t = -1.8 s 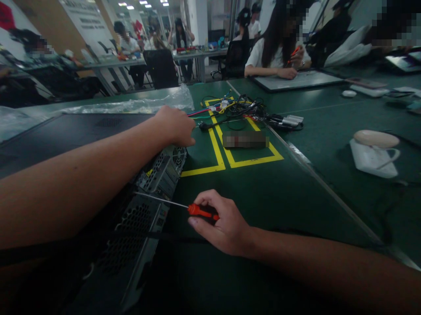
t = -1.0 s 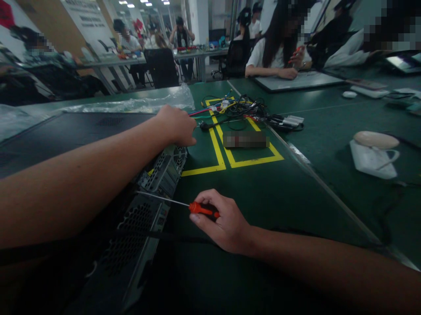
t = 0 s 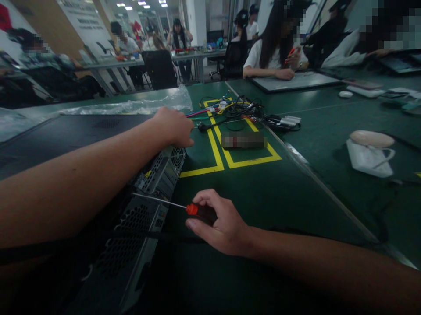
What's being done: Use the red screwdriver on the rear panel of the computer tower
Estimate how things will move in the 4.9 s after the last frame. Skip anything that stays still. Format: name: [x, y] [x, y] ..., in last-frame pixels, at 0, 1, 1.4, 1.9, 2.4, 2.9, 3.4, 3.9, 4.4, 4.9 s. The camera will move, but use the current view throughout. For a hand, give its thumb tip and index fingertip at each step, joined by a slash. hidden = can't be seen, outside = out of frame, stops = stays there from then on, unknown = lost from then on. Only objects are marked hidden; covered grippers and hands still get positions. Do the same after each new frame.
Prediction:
right hand: [188, 223]/[191, 206] [189, 218]/[191, 211] [190, 216]/[189, 211] [189, 221]/[190, 204] [190, 218]/[192, 210] [190, 218]/[192, 210] [192, 214]/[187, 212] [190, 219]/[193, 210] stops

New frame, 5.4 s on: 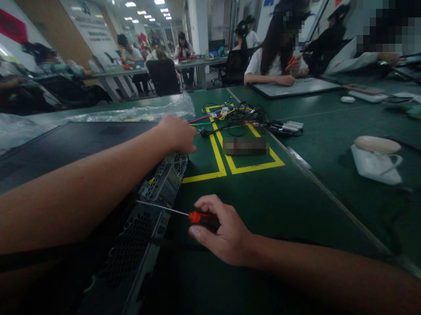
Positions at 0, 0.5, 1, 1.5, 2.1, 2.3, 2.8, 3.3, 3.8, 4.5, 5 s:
right hand: [191, 229]/[192, 209] [191, 227]/[194, 219] [191, 226]/[194, 220] [191, 226]/[191, 218] [190, 226]/[194, 215] [189, 227]/[193, 216] [192, 223]/[192, 216] [193, 227]/[196, 216] [193, 226]/[196, 218] [193, 224]/[194, 217] [192, 229]/[194, 210]

